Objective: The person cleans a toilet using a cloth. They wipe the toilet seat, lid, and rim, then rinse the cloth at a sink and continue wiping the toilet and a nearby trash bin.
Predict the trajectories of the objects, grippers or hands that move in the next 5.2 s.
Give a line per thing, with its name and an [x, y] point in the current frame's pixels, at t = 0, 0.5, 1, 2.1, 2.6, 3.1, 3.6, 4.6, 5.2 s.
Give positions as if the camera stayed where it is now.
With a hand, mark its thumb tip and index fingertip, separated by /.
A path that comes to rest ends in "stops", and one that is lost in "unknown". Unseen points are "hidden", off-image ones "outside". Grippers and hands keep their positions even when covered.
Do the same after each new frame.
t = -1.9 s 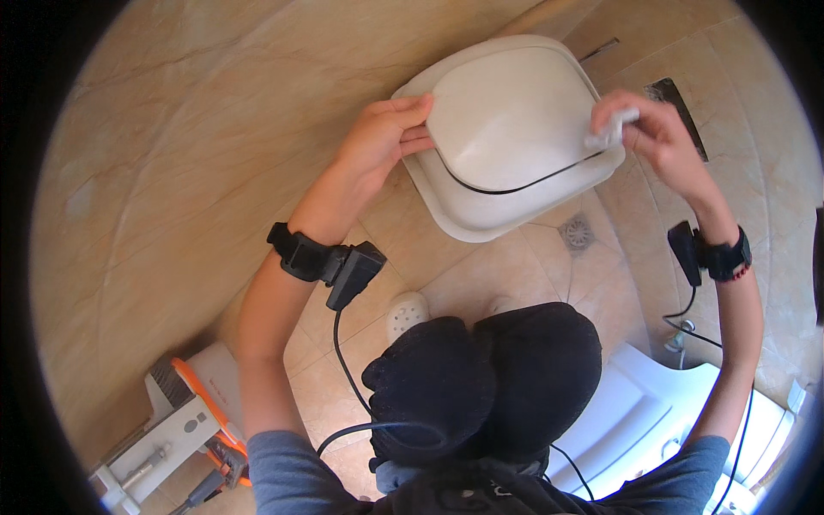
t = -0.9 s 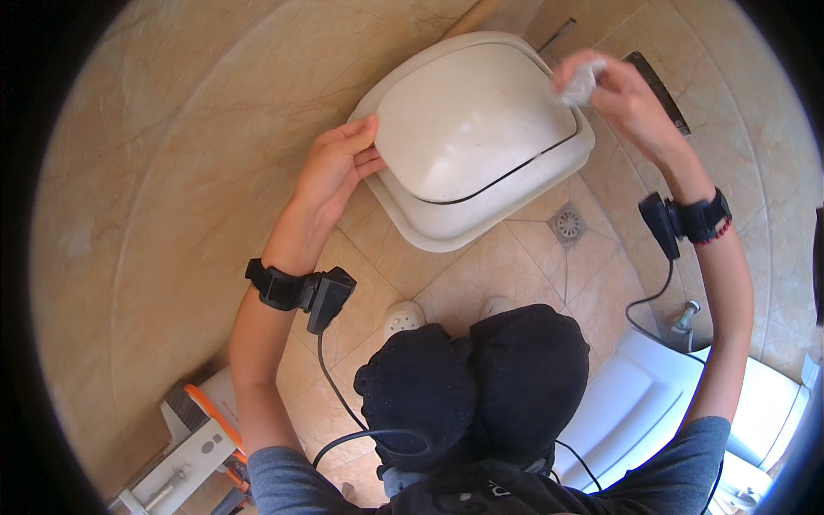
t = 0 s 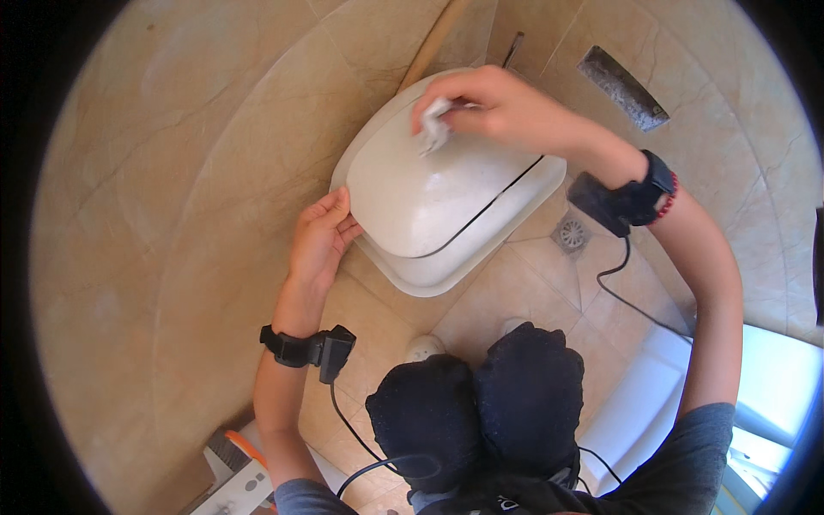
white swing-lid trash bin: [444, 178] [441, 178] [436, 179] [442, 181] [449, 181] [452, 186] [460, 191] stops
small white cloth: [434, 126] [503, 139] [502, 184] [513, 140] [474, 76] [519, 170] [556, 148] [533, 136] [496, 117]
right hand: [455, 124]/[437, 129] [517, 144]/[490, 144] [511, 178]/[485, 179] [538, 148]/[524, 128] [501, 90]/[482, 71] [540, 164]/[523, 153] [570, 153]/[553, 139] [553, 133]/[533, 120] [512, 112]/[489, 96]

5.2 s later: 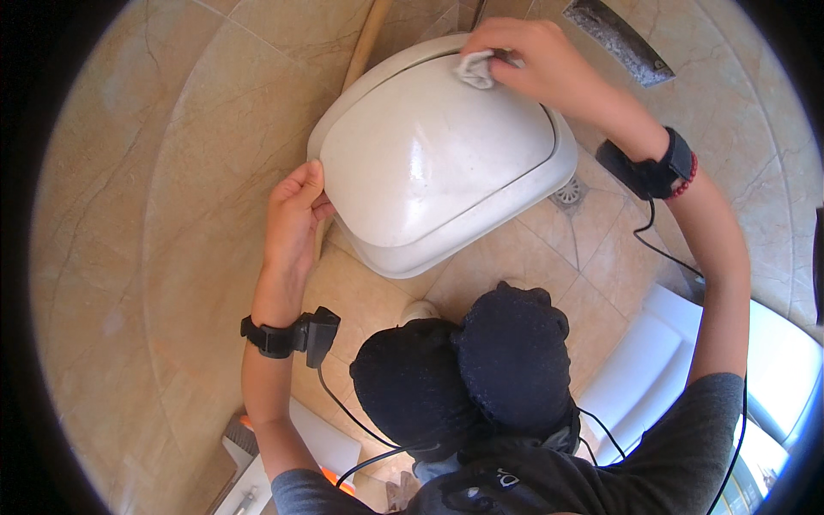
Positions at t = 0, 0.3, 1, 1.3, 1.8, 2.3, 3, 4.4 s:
white swing-lid trash bin: [439, 153] [441, 153] [437, 173] [446, 169] stops
small white cloth: [475, 70] [518, 82] [507, 176] [408, 243] [583, 148] [485, 215] [464, 214] [566, 148]
left hand: [316, 159]/[341, 162] [319, 164]/[340, 162] [324, 160]/[347, 162] [330, 153]/[356, 154] [337, 156]/[360, 157] [330, 155]/[354, 155] [330, 150]/[354, 151] [324, 156]/[348, 157]
right hand: [494, 63]/[467, 48] [541, 86]/[522, 65] [528, 198]/[522, 172] [454, 250]/[431, 237] [586, 171]/[584, 138] [509, 233]/[496, 212] [507, 206]/[477, 210] [587, 150]/[576, 150]

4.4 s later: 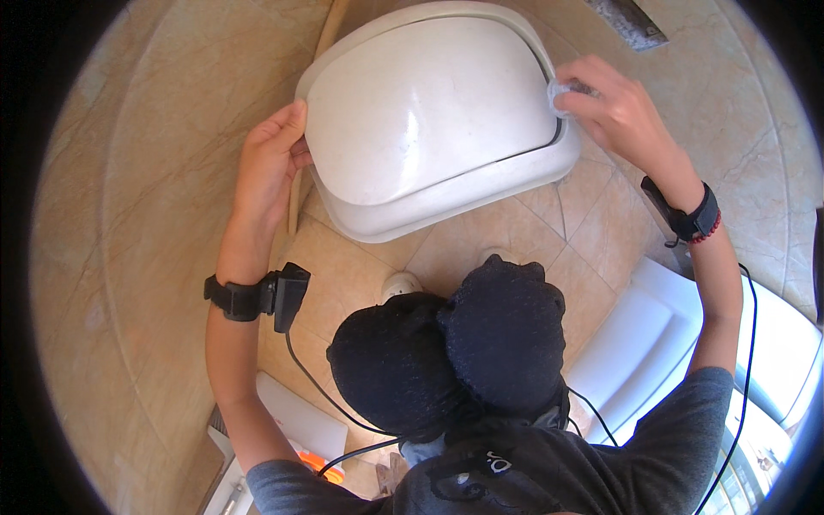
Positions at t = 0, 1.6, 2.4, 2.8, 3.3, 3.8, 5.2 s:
white swing-lid trash bin: [435, 116] [436, 99] [429, 94] [434, 93] [436, 103] [436, 107] [451, 113]
small white cloth: [563, 97] [371, 252] [390, 257] [513, 66] [562, 163] [448, 204] [567, 114]
left hand: [300, 101]/[326, 104] [307, 91]/[332, 90] [299, 83]/[328, 81] [300, 82]/[329, 82] [299, 90]/[327, 92] [299, 91]/[325, 96] [361, 130]/[318, 96]
right hand: [585, 100]/[573, 99] [416, 225]/[389, 220] [446, 225]/[417, 229] [547, 75]/[527, 55] [584, 166]/[552, 154] [485, 200]/[457, 193] [581, 129]/[576, 110]

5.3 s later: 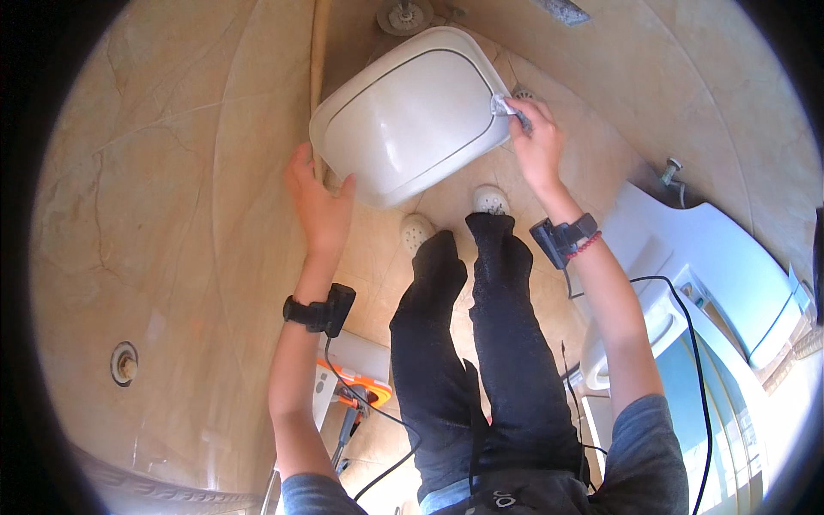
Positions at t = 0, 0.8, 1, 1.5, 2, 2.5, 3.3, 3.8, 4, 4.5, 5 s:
white swing-lid trash bin: [409, 116] [409, 116] [422, 108] [426, 103] [421, 105] [416, 110] [413, 115] [411, 113] [428, 136] [447, 152] [450, 153]
small white cloth: [502, 107] [499, 132] [432, 178] [513, 155] [529, 142] [529, 108] [526, 157] [466, 26] [513, 71] [539, 118] [500, 99]
left hand: [352, 176]/[309, 144] [428, 185]/[425, 128] [414, 181]/[417, 132] [427, 179]/[426, 127] [424, 180]/[450, 126] [464, 170]/[467, 117] [460, 172]/[460, 123] [462, 172]/[462, 125] [457, 208]/[473, 157] [450, 233]/[487, 189] [453, 231]/[490, 190]
right hand: [517, 115]/[510, 100] [506, 147]/[502, 129] [451, 194]/[440, 175] [527, 163]/[521, 145] [535, 142]/[533, 131] [533, 109]/[531, 99] [532, 144]/[528, 137] [480, 34]/[472, 27] [518, 80]/[512, 71] [541, 114]/[538, 113] [503, 93]/[501, 92]

